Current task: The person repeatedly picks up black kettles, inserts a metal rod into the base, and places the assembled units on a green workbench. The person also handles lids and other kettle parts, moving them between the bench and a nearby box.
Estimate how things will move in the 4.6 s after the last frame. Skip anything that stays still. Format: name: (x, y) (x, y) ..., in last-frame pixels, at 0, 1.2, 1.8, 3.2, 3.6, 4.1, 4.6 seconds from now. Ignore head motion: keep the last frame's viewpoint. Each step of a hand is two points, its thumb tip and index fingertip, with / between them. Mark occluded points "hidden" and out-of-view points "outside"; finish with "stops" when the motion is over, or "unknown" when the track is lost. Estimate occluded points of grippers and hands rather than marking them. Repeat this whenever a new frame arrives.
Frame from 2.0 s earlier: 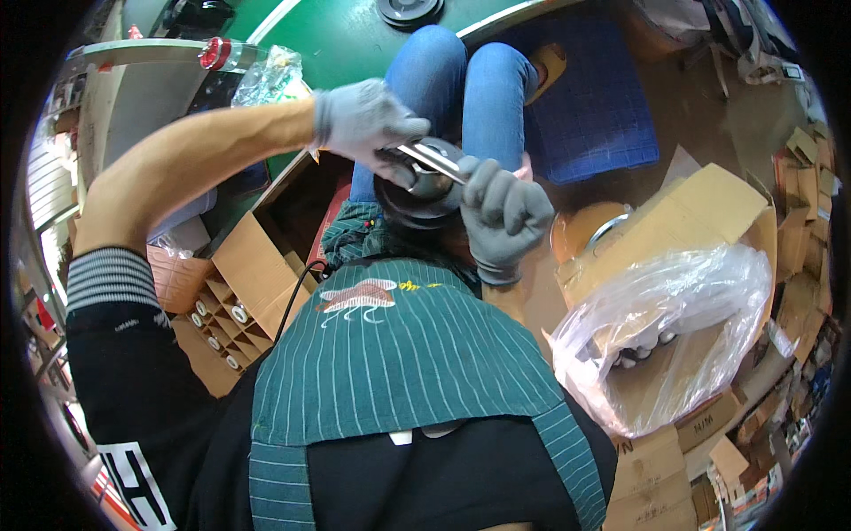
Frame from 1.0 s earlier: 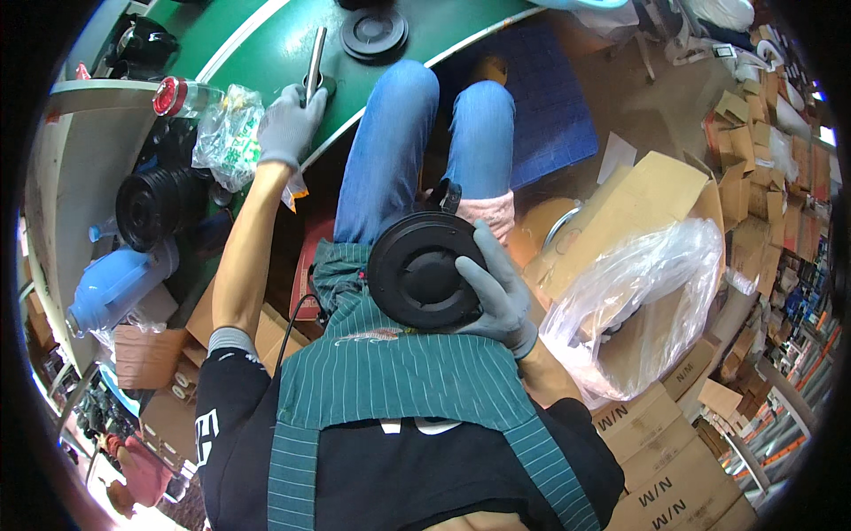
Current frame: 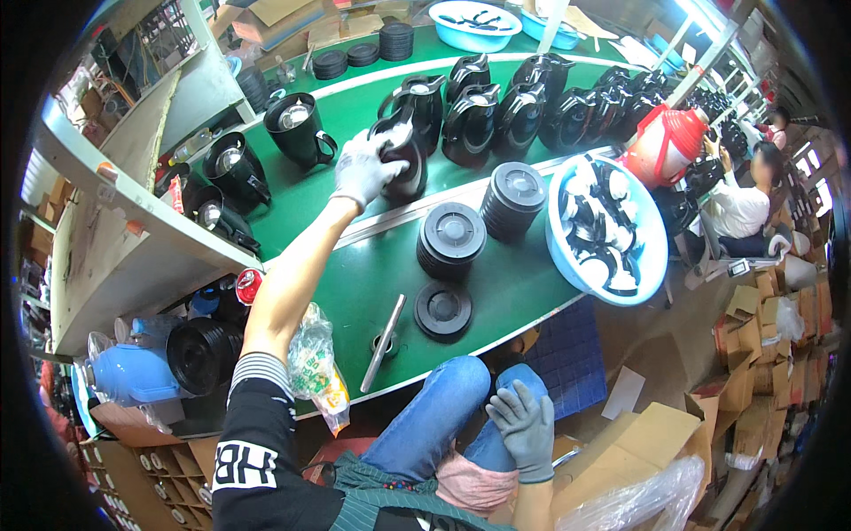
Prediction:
black kettle: (298, 130) (402, 350) (386, 443) (395, 410) (405, 421) (445, 418) (443, 420)
round black kettle base cap: (443, 311) (443, 311) (443, 311) (466, 448) (487, 483) (527, 451) (537, 486)
left hand: (401, 169)/(390, 140) (376, 425)/(398, 418) (352, 426)/(373, 403) (350, 394)/(368, 378) (371, 403)/(393, 394) (409, 423)/(416, 394) (401, 396)/(432, 394)
right hand: (548, 398)/(516, 383) (412, 420)/(418, 404) (430, 524)/(441, 506) (451, 485)/(472, 409) (463, 510)/(496, 470) (539, 441)/(524, 406) (512, 520)/(549, 447)

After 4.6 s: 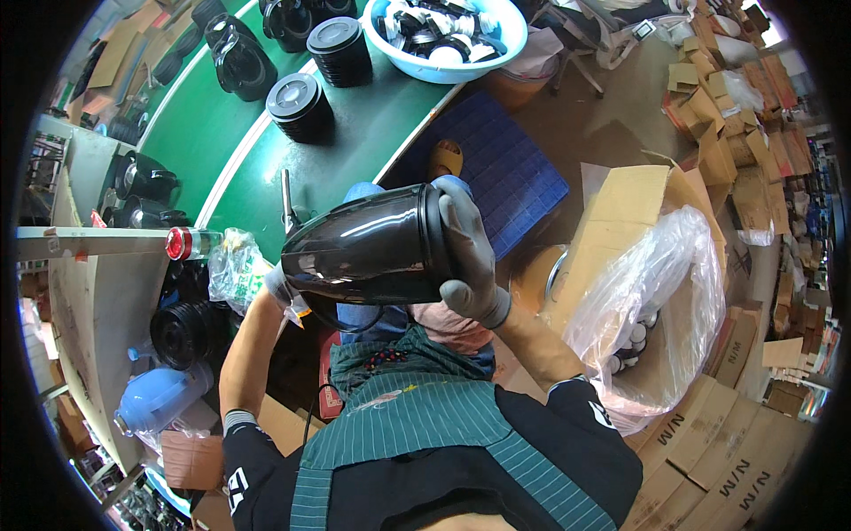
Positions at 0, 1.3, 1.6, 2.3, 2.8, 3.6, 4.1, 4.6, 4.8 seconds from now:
black kettle: (366, 248) (363, 279) (357, 280) (382, 290) (382, 286) (408, 263) (407, 299) (404, 323) (404, 323)
metal T-handle socket wrench: (289, 210) (289, 210) (289, 210) (289, 210) (289, 210) (289, 210) (292, 206) (406, 259) (396, 257)
round black kettle base cap: (439, 242) (438, 275) (445, 273) (455, 270) (453, 267) (469, 233) (400, 283) (400, 305) (400, 305)
left hand: (312, 243)/(341, 229) (363, 262)/(367, 239) (371, 275)/(374, 258) (322, 291)/(330, 265) (324, 289)/(321, 254) (356, 282)/(354, 232) (295, 228)/(281, 216) (399, 295)/(384, 249) (463, 315)/(447, 248)
right hand: (442, 299)/(434, 197) (402, 344)/(418, 247) (387, 351)/(364, 282) (446, 227)/(418, 240) (454, 226)/(418, 239) (477, 212)/(435, 219) (409, 315)/(396, 239) (432, 197)/(405, 192) (377, 210)/(355, 217)

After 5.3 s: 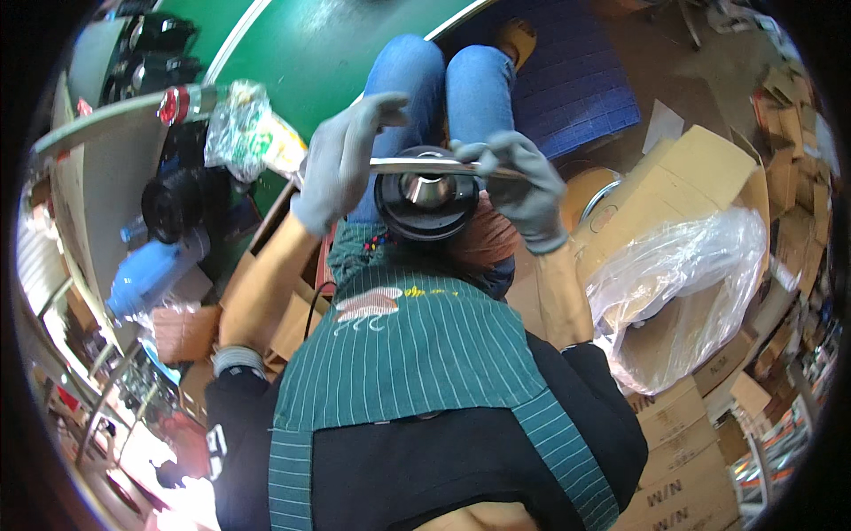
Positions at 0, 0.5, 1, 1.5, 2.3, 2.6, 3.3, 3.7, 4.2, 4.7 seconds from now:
black kettle: (427, 212) (427, 212) (427, 212) (427, 212) (441, 207) (446, 233) (406, 85) (418, 78) (441, 103) (414, 108)
metal T-handle socket wrench: (428, 170) (425, 157) (450, 171) (458, 179) (322, 53) (310, 56) stops
round black kettle base cap: (427, 198) (427, 198) (427, 198) (427, 198) (439, 195) (440, 245) hidden hidden hidden hidden
left hand: (369, 110)/(402, 97) (447, 79)/(444, 133) (502, 110)/(492, 120) (552, 137)/(525, 134) (327, 75)/(324, 87) (318, 96)/(291, 72) (379, 165)/(285, 96) (392, 168)/(301, 75) (400, 195)/(339, 98) (400, 182)/(350, 109)
right hand: (521, 148)/(481, 149) (464, 264)/(491, 259) (445, 302)/(460, 291) (397, 311)/(392, 284) (437, 252)/(460, 181) (442, 288)/(456, 250) (484, 93)/(415, 85) (519, 92)/(440, 82) (539, 122)/(474, 98) (484, 134)/(454, 113)

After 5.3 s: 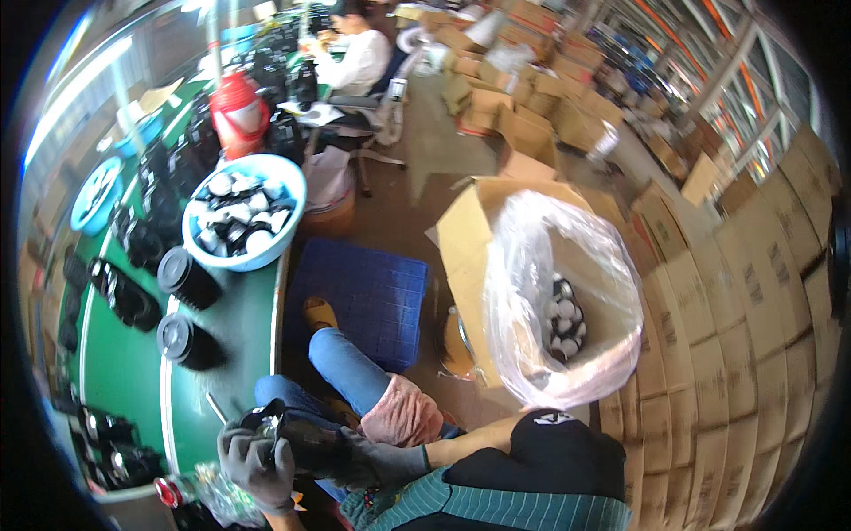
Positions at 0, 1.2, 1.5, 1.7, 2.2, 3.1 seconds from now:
black kettle: (295, 441) (162, 436) (127, 424) (111, 401) (116, 325) (95, 339)
black kettle: (106, 427) (106, 427) (106, 427) (106, 427) (106, 427) (151, 385)
left hand: (282, 441)/(269, 448) (167, 475)/(146, 473) (140, 439)/(125, 446) (124, 405)/(108, 410) (112, 309)/(95, 305) (161, 416)/(152, 413)
right hand: (343, 432)/(322, 456) (331, 367)/(307, 381) (349, 332)/(318, 360) (344, 330)/(313, 362) (337, 336)/(308, 369) (231, 432)/(189, 404)

